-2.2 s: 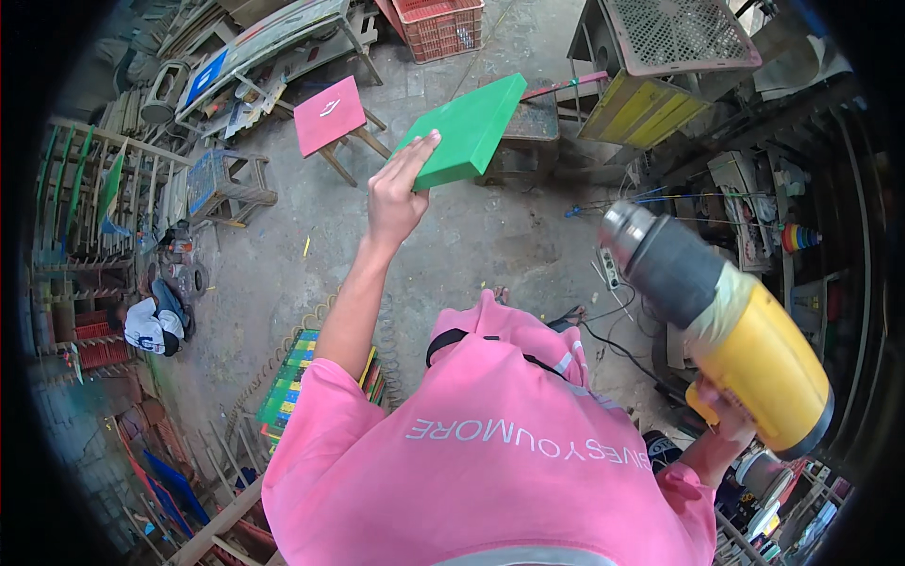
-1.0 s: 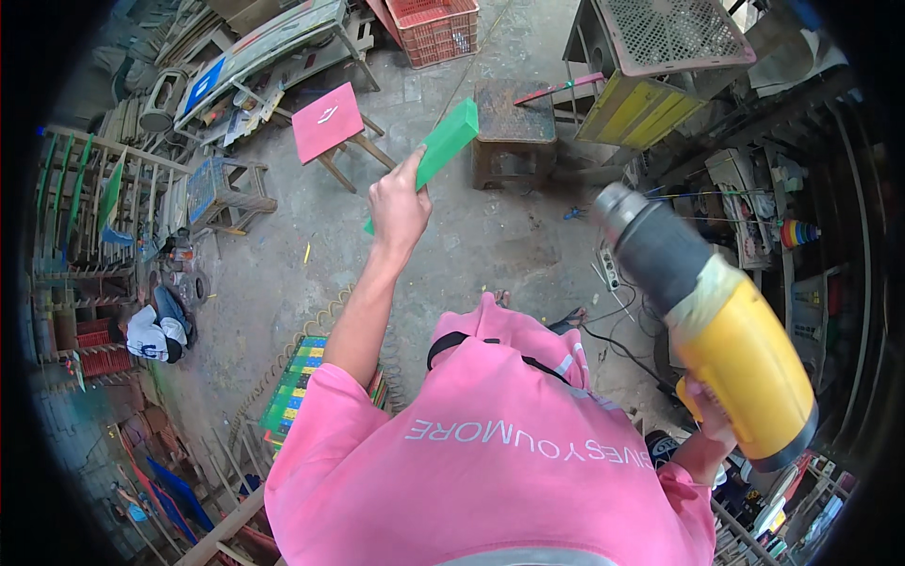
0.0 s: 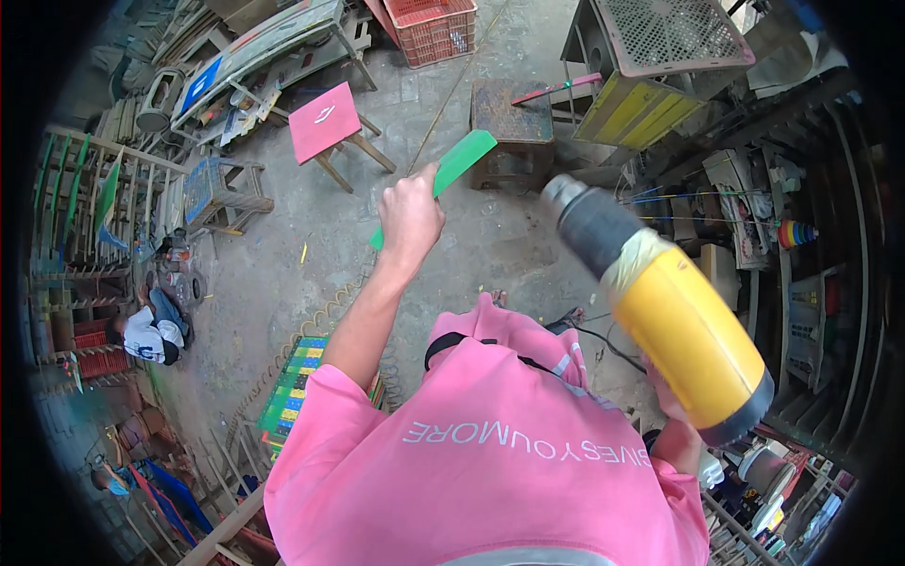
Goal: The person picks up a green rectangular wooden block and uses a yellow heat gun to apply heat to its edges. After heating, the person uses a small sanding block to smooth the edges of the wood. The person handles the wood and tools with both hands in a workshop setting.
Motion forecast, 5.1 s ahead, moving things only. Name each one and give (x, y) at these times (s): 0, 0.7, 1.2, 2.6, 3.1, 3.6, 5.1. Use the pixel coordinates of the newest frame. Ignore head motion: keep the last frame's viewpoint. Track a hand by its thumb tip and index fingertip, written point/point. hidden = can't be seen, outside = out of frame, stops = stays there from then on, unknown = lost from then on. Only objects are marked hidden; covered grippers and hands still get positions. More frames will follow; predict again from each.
green wooden block: (444, 174) (457, 168) (480, 151) (501, 164) (493, 150) (493, 150) (453, 180)
yellow heat gun: (667, 314) (685, 298) (707, 296) (673, 343) (701, 339) (712, 318) (657, 322)
left hand: (426, 197)/(433, 165) (438, 194)/(445, 162) (445, 192)/(454, 154) (479, 206)/(471, 174) (453, 184)/(465, 148) (452, 183)/(472, 145) (442, 201)/(446, 173)
right hand: (645, 364)/(665, 338) (656, 347)/(673, 323) (673, 365)/(686, 318) (671, 378)/(708, 336) (685, 384)/(721, 345) (687, 375)/(721, 337) (652, 360)/(680, 319)

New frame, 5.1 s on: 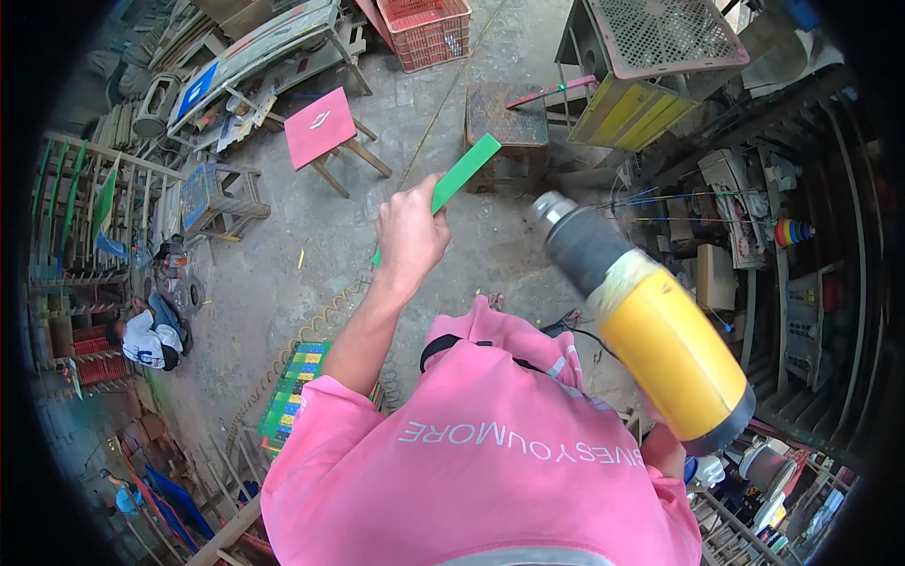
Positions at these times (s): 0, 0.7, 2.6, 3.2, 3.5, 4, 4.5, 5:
green wooden block: (447, 187) (479, 193) (459, 157) (469, 153) (528, 166) (582, 220) (654, 237) (735, 216)
yellow heat gun: (652, 325) (665, 323) (676, 336) (687, 310) (706, 318) (743, 383) (753, 397) (797, 402)
left hand: (436, 208)/(440, 180) (455, 223)/(452, 195) (426, 198)/(439, 158) (442, 191)/(453, 152) (490, 194)/(504, 169) (558, 233)/(566, 215) (632, 252)/(641, 234) (708, 228)/(722, 208)
right hand: (647, 364)/(675, 322) (649, 366)/(676, 328) (662, 361)/(685, 330) (658, 354)/(677, 323) (668, 352)/(682, 330) (727, 381)/(733, 366) (737, 391)/(743, 384) (774, 430)/(797, 403)

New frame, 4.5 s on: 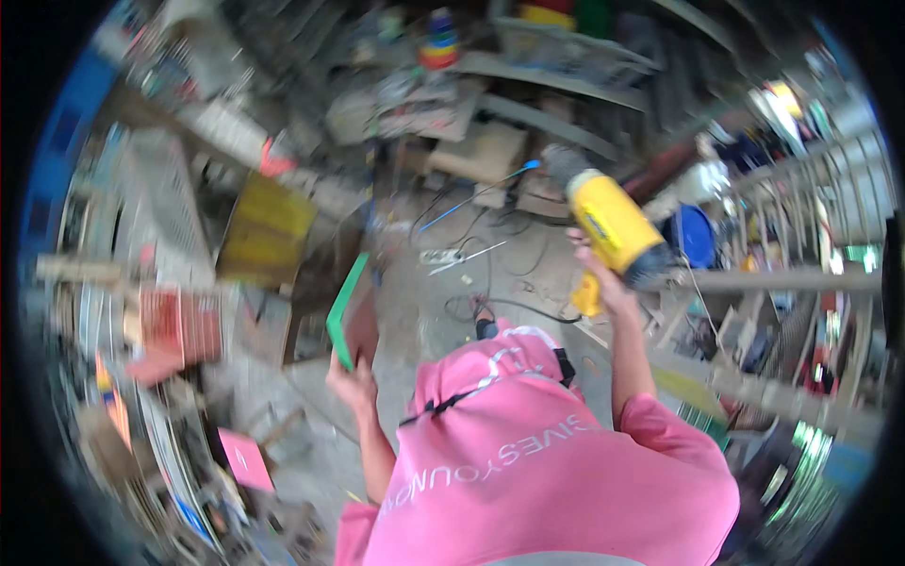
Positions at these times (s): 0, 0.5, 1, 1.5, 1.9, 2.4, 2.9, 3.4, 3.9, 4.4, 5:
green wooden block: (353, 317) (317, 259) (307, 260) (304, 258) (310, 251) (313, 271) (331, 297) (341, 305) (346, 299) (349, 299) (355, 296)
yellow heat gun: (605, 222) (595, 251) (569, 239) (590, 300) (576, 243) (585, 188) (626, 147) (622, 139) (622, 118) (623, 108) (622, 104)
left hand: (359, 353)/(346, 336) (325, 304)/(301, 288) (309, 312)/(288, 286) (315, 316)/(290, 279) (319, 305)/(297, 276) (327, 318)/(309, 300) (337, 329)/(317, 319) (347, 334)/(327, 327) (351, 330)/(330, 322) (353, 328)/(334, 324) (357, 327)/(339, 323)
right hand: (578, 256)/(581, 230) (637, 299)/(626, 231) (495, 319)/(454, 285) (388, 315)/(352, 296) (410, 314)/(376, 296) (569, 232)/(568, 208) (608, 168)/(616, 161) (605, 166)/(621, 160) (614, 148)/(630, 141) (623, 134)/(632, 130) (628, 128)/(635, 126)

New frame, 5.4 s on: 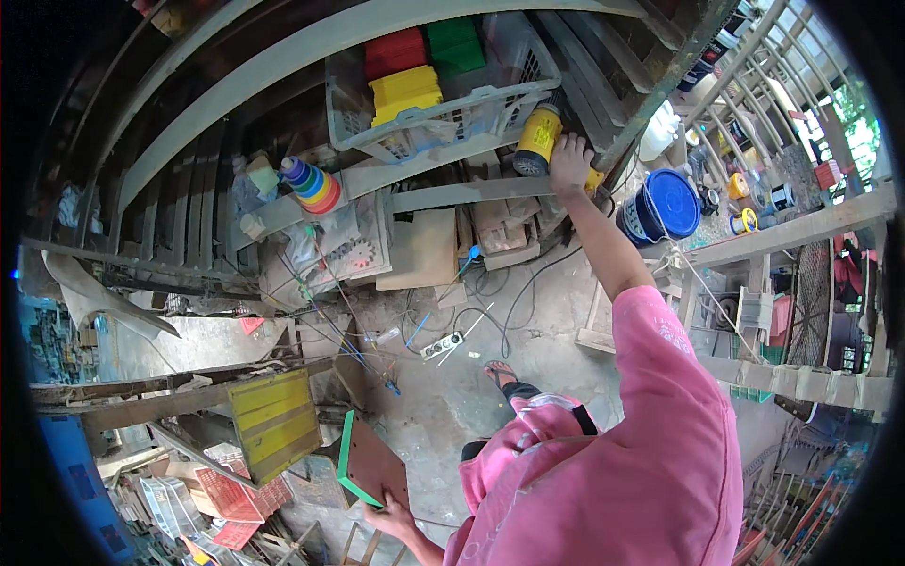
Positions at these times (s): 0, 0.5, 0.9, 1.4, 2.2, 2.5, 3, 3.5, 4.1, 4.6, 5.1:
green wooden block: (372, 463) (370, 462) (365, 474) (359, 549) outside outside outside outside outside outside outside
yellow heat gun: (540, 137) (539, 138) (541, 139) (559, 152) hidden hidden hidden hidden hidden hidden hidden
left hand: (385, 487)/(366, 487) (387, 487)/(366, 485) (384, 501)/(368, 501) (393, 560)/(378, 563) outside outside outside outside outside outside outside
right hand: (560, 149)/(565, 137) (562, 155)/(568, 136) (556, 168)/(572, 139) (495, 288)/(502, 249) outside outside outside outside outside outside outside

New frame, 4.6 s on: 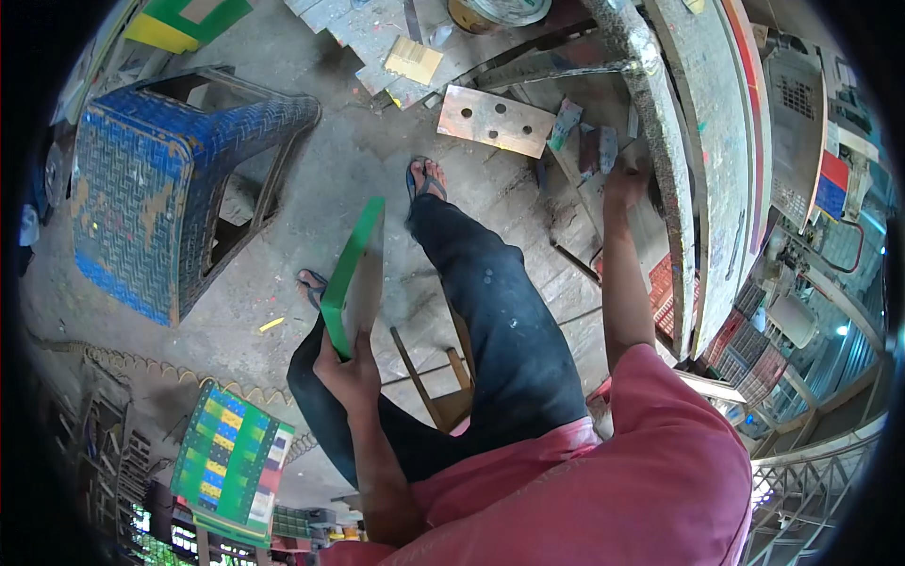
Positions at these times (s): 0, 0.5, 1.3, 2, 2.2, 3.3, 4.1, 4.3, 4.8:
green wooden block: (355, 276) (344, 315) (426, 412) (468, 430) (512, 427) (577, 395) stops
small green-stained sanding block: (567, 125) (577, 112) (582, 350) (629, 402) (640, 403) (593, 395) (588, 409) (623, 391) (658, 402)
left hand: (362, 325)/(345, 316) (358, 364)/(342, 355) (422, 441)/(405, 441) (455, 452)/(440, 453) (479, 451)/(477, 456) (544, 417)/(562, 413) (557, 430)/(565, 411) (553, 412)/(564, 412) (549, 425)/(561, 411)
right hand: (616, 154)/(625, 158) (587, 109)/(583, 110) (598, 382)/(606, 349) (592, 450)/(618, 426) (626, 434)/(640, 454) (605, 427)/(591, 459) (600, 449)/(589, 463) (626, 434)/(623, 438) (667, 448)/(646, 447)

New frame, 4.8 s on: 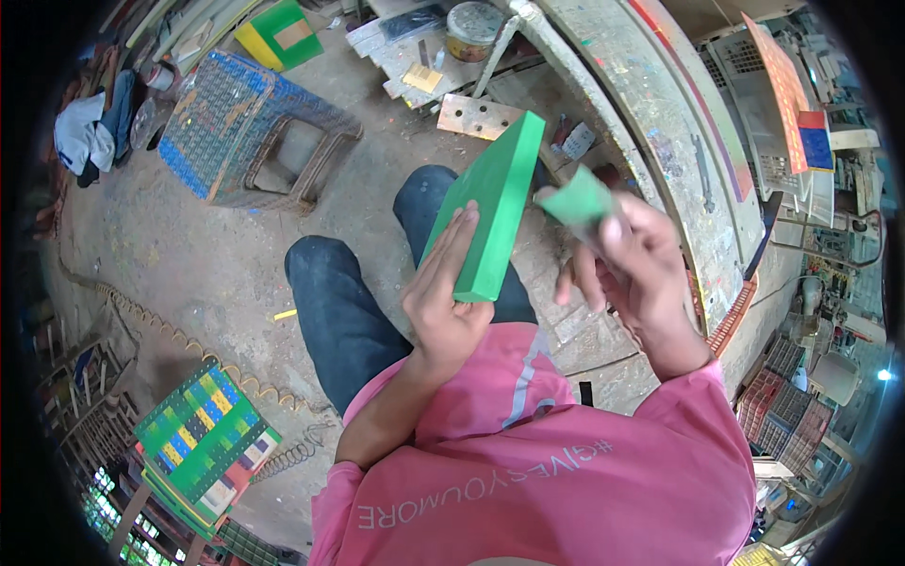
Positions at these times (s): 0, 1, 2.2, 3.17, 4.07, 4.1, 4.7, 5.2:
small green-stained sanding block: (583, 202) (536, 204) (507, 273) (511, 266) (516, 224) (516, 214) (508, 267) (537, 257)
right hand: (602, 227)/(563, 216) (552, 243)/(531, 203) (542, 315)/(490, 275) (555, 283)/(501, 252) (551, 280)/(485, 251) (552, 273)/(489, 238) (555, 291)/(489, 279) (584, 291)/(520, 271)

